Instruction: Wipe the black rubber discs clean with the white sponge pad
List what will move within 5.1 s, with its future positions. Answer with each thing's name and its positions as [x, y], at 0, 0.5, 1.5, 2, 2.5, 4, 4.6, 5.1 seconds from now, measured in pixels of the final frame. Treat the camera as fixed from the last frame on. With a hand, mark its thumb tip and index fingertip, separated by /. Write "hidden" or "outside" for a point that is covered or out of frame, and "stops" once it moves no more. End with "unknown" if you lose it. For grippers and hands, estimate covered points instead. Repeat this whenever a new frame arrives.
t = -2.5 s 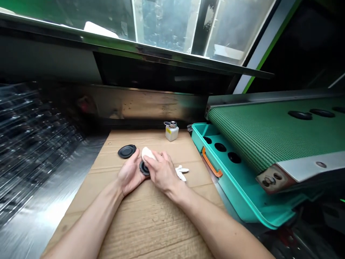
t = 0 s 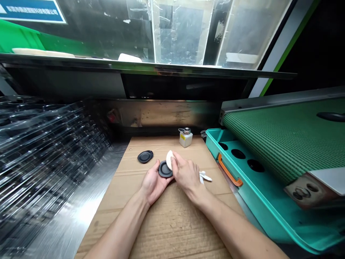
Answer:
black rubber disc: [165, 169] [163, 171] [155, 168] [169, 183] [171, 185] [159, 171] [171, 182] [171, 183]
white sponge pad: [170, 160] [177, 158] [197, 160] stops
white knotted cloth: [204, 177] [204, 177] [195, 185] [168, 176] [171, 175] [177, 180] [173, 177] [173, 178]
left hand: [160, 161]/[170, 160] [158, 161]/[167, 160] [150, 160]/[163, 162] [165, 163]/[177, 181] [172, 165]/[179, 183] [155, 166]/[167, 168] [166, 163]/[177, 177] [171, 164]/[176, 181]
right hand: [170, 166]/[170, 158] [180, 159]/[179, 152] [188, 166]/[190, 165] [171, 175]/[168, 175] [174, 176]/[175, 180] [178, 176]/[179, 181] [173, 173]/[171, 173] [174, 175]/[173, 177]

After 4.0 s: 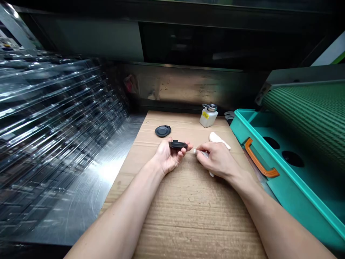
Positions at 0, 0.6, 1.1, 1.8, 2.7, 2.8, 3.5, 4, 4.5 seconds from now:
black rubber disc: [178, 145] [192, 157] [193, 158] [187, 147] [182, 144] [177, 142] [185, 147] [184, 141] [190, 142]
white knotted cloth: [203, 155] [202, 150] [201, 150] [201, 150] [199, 150] [205, 148] [206, 145] [210, 148] [204, 145]
left hand: [174, 139]/[187, 142] [188, 137]/[199, 153] [194, 138]/[198, 157] [183, 130]/[196, 140] [177, 130]/[189, 135] [172, 131]/[186, 134] [180, 134]/[194, 140] [186, 131]/[186, 129] [201, 151]/[191, 123]
right hand: [199, 152]/[199, 157] [196, 148]/[193, 148] [196, 150]/[195, 152] [195, 150]/[189, 149] [199, 148]/[198, 153] [202, 144]/[201, 148] [204, 141]/[200, 142] stops

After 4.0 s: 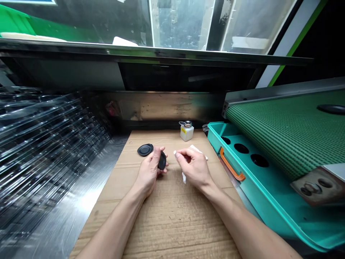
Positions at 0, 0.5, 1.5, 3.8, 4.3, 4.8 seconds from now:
white sponge pad: [198, 151] [198, 151] [190, 150] hidden hidden hidden
white knotted cloth: [183, 164] [178, 161] [185, 186] stops
left hand: [161, 151]/[164, 148] [175, 167]/[165, 143] [154, 151]/[166, 152] unknown
right hand: [177, 155]/[175, 158] [177, 157]/[173, 158] [187, 154]/[186, 148] unknown

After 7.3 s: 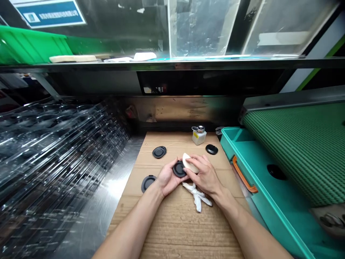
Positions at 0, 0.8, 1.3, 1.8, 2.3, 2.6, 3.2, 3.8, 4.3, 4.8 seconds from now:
white sponge pad: [189, 163] [181, 160] [193, 154] [194, 162] [186, 173] [184, 167] [181, 167] [180, 167] [186, 155] [184, 153]
black rubber disc: [180, 169] [178, 164] [174, 162] [177, 163] [179, 162] [179, 162] [178, 166] [180, 162] stops
left hand: [177, 158]/[182, 159] [177, 157]/[182, 154] [170, 153]/[175, 151] [173, 154]/[180, 153] [176, 155]/[183, 155] [178, 156]/[185, 155] [178, 156]/[184, 155] [177, 156]/[183, 154] [176, 156]/[183, 155] [178, 157]/[185, 156]
right hand: [188, 168]/[186, 160] [183, 166]/[179, 159] [193, 158]/[193, 150] [188, 167]/[188, 158] [180, 181]/[176, 167] [185, 164]/[179, 159] [185, 162]/[182, 156] [183, 162]/[181, 156] [186, 160]/[186, 153] [186, 158]/[187, 150]

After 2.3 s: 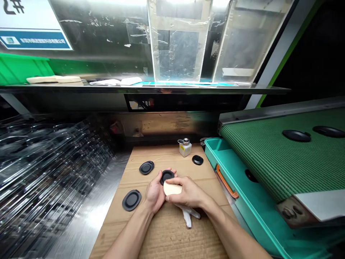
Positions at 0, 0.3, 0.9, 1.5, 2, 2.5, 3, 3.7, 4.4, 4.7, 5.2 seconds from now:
white sponge pad: [172, 189] [171, 182] [169, 183] [168, 183] [174, 171] [173, 168] [192, 175] stops
white knotted cloth: [187, 214] [187, 214] [187, 214] [187, 214] [187, 214] [187, 214] [182, 210] [179, 174] [182, 179] [180, 183] hidden
black rubber disc: [167, 178] [168, 177] [167, 182] [168, 177] [168, 179] [170, 178] [161, 175] [172, 178] [167, 183] [173, 189] [175, 190]
left hand: [164, 171]/[171, 169] [166, 171]/[173, 170] [166, 172]/[173, 170] [166, 171]/[171, 168] [164, 172]/[171, 169] [167, 172]/[173, 171] [156, 170]/[162, 166] [169, 173]/[174, 168] [163, 171]/[176, 179] [170, 172]/[182, 187] [172, 173]/[183, 186]
right hand: [169, 198]/[165, 183] [173, 179]/[168, 174] [174, 177]/[171, 170] [171, 177]/[169, 171] [175, 175]/[175, 167] [175, 172]/[175, 164] [176, 208]/[177, 202] [180, 173]/[180, 177] [180, 175]/[179, 171] [177, 182]/[173, 180] [177, 183]/[175, 184]

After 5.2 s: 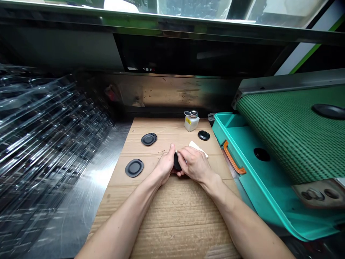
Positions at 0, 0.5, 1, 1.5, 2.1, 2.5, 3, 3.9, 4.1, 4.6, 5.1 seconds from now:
white sponge pad: [198, 149] [198, 149] [198, 149] [198, 149] [198, 149] [198, 149] [198, 149] [198, 149] [191, 149] [171, 150] [189, 138]
white knotted cloth: hidden hidden hidden hidden hidden [191, 158] [187, 155] [181, 157] [189, 170] stops
black rubber disc: [177, 162] [177, 161] [179, 162] [180, 162] [179, 161] [165, 151] [169, 152] [170, 151] [162, 146] [174, 146] [168, 149]
left hand: [175, 145]/[186, 159] [175, 145]/[185, 156] [178, 145]/[186, 162] [178, 145]/[186, 160] [178, 146]/[187, 160] [161, 145]/[173, 147] [159, 140]/[175, 143] [160, 140]/[173, 142] [153, 138]/[165, 137] [167, 141]/[173, 138] [163, 141]/[169, 139]
right hand: [181, 155]/[177, 156] [180, 154]/[179, 157] [183, 155]/[183, 158] [182, 155]/[181, 158] [182, 156]/[179, 158] [184, 153]/[183, 156] [184, 151]/[181, 151] [178, 157]/[174, 157] [185, 150]/[186, 155] [170, 157]/[166, 147] [186, 146]/[183, 138]

